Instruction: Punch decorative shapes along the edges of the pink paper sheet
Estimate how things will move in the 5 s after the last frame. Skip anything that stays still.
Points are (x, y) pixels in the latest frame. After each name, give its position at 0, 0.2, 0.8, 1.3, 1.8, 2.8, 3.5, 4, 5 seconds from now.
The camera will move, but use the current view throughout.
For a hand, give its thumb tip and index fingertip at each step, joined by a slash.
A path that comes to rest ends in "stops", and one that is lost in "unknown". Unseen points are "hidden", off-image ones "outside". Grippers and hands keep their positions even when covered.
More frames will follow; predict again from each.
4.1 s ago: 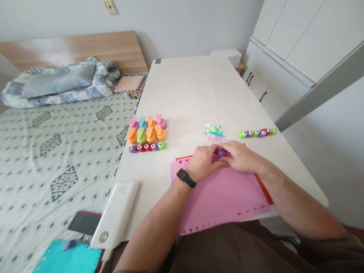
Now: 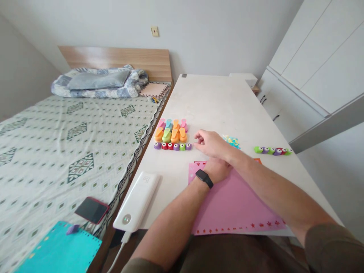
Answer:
small green craft punch: (258, 150) (258, 150) (258, 150) (248, 150) (244, 158) (242, 160) stops
left hand: (233, 162)/(237, 156) (231, 164)/(233, 163) (233, 165)/(233, 164) (233, 163)/(234, 163) (233, 163)/(235, 164) (234, 162)/(234, 164) (234, 162)/(234, 164) (235, 162)/(234, 164) (249, 170)/(241, 162)
right hand: (194, 144)/(195, 140) (221, 140)/(222, 134) (260, 150)/(259, 148) (251, 155)/(253, 151) (247, 161)/(246, 157) (244, 165)/(238, 156) (243, 166)/(237, 158) (243, 166)/(238, 160) (242, 165)/(240, 162)

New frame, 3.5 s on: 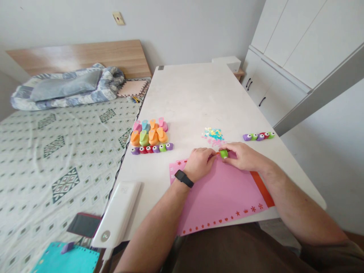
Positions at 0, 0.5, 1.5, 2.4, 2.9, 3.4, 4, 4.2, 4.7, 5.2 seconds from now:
small green craft punch: (224, 154) (224, 154) (224, 154) (223, 154) (227, 141) (226, 139) (225, 141) (225, 141) (225, 141) (227, 138)
left hand: (215, 157)/(216, 158) (216, 157)/(216, 158) (230, 163)/(222, 155) (228, 164)/(223, 149) (217, 157)/(217, 152) (217, 157)/(218, 151) (221, 159)/(222, 147) (221, 159)/(222, 147) (221, 159)/(222, 146) (219, 157)/(220, 152)
right hand: (225, 159)/(218, 152) (224, 159)/(219, 154) (224, 158)/(222, 156) (223, 159)/(218, 152) (226, 147)/(223, 139) (229, 138)/(225, 138) (228, 139)/(224, 142) (229, 138)/(225, 142) (229, 138)/(225, 142) (231, 136)/(228, 137)

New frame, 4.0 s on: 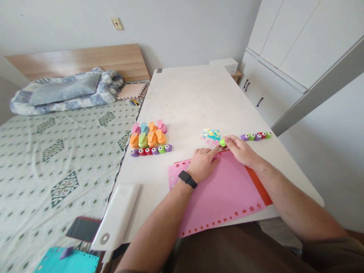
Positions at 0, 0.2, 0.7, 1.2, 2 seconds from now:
small green craft punch: (222, 142) (223, 142) (223, 142) (225, 139) (229, 135)
left hand: (219, 159)/(220, 147) (219, 159)/(220, 148) (219, 159)/(220, 147) (218, 158)/(219, 153) (216, 157)/(217, 155)
right hand: (225, 139)/(222, 143) (226, 139)/(223, 142) (226, 138)/(223, 142) (229, 137)/(225, 138) (227, 141)/(229, 131)

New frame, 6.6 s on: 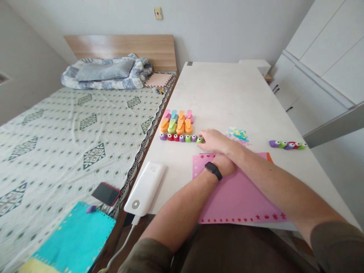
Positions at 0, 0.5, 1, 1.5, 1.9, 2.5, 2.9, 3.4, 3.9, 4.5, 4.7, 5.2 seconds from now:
small purple craft punch: (274, 144) (274, 144) (274, 144) (274, 144) (272, 138) (257, 147) (258, 147) (258, 150) (257, 150) stops
right hand: (199, 143)/(201, 140) (202, 140)/(201, 138) (212, 133)/(212, 125) (276, 144)/(275, 138) (271, 140)/(270, 138) (257, 152)/(254, 143) (257, 152)/(253, 144) (256, 156)/(252, 146) (255, 155)/(252, 146) (252, 157)/(249, 148) (252, 158)/(247, 148) (255, 158)/(248, 145)

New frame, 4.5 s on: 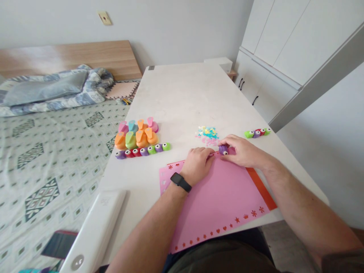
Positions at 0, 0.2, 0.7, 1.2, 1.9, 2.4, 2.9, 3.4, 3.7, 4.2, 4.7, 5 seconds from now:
small purple craft punch: (223, 150) (223, 151) (222, 150) (223, 151) (223, 151) (224, 151) (223, 152) (223, 152) (223, 150) (224, 139) stops
left hand: (213, 157)/(215, 155) (213, 157)/(215, 155) (213, 156)/(216, 155) (214, 157)/(216, 156) (216, 157)/(216, 155) (230, 163)/(223, 149) (232, 161)/(224, 152) (232, 162)/(224, 152) (228, 162)/(222, 147) (218, 157)/(219, 150) (220, 157)/(222, 149) (219, 157)/(220, 144)
right hand: (221, 156)/(217, 147) (222, 157)/(215, 148) (223, 157)/(214, 145) (225, 158)/(216, 150) (225, 158)/(218, 154) (225, 157)/(216, 151) (226, 158)/(218, 153) (225, 158)/(216, 152) (224, 156)/(215, 148) (225, 139)/(221, 139) (224, 137)/(219, 141) (224, 136)/(218, 140)

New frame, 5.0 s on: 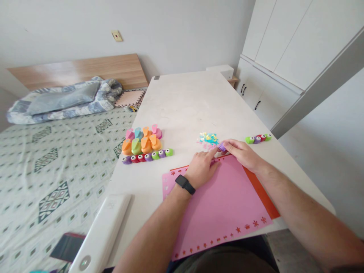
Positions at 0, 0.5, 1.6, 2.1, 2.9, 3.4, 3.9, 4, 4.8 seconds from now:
small purple craft punch: (222, 147) (224, 144) (208, 142) (175, 146) (175, 151) stops
small green craft punch: (250, 140) (250, 140) (250, 140) (250, 140) (250, 140) (244, 140) (227, 144) (227, 144) (226, 150)
left hand: (219, 163)/(220, 150) (218, 162)/(218, 157) (216, 163)/(217, 163) unknown
right hand: (224, 143)/(219, 147) (225, 144)/(221, 144) (207, 148)/(204, 141) (171, 154)/(173, 151) (238, 130)/(239, 124) (245, 144)/(246, 141) (226, 150)/(223, 140) (227, 151)/(223, 141) (228, 157)/(221, 149)

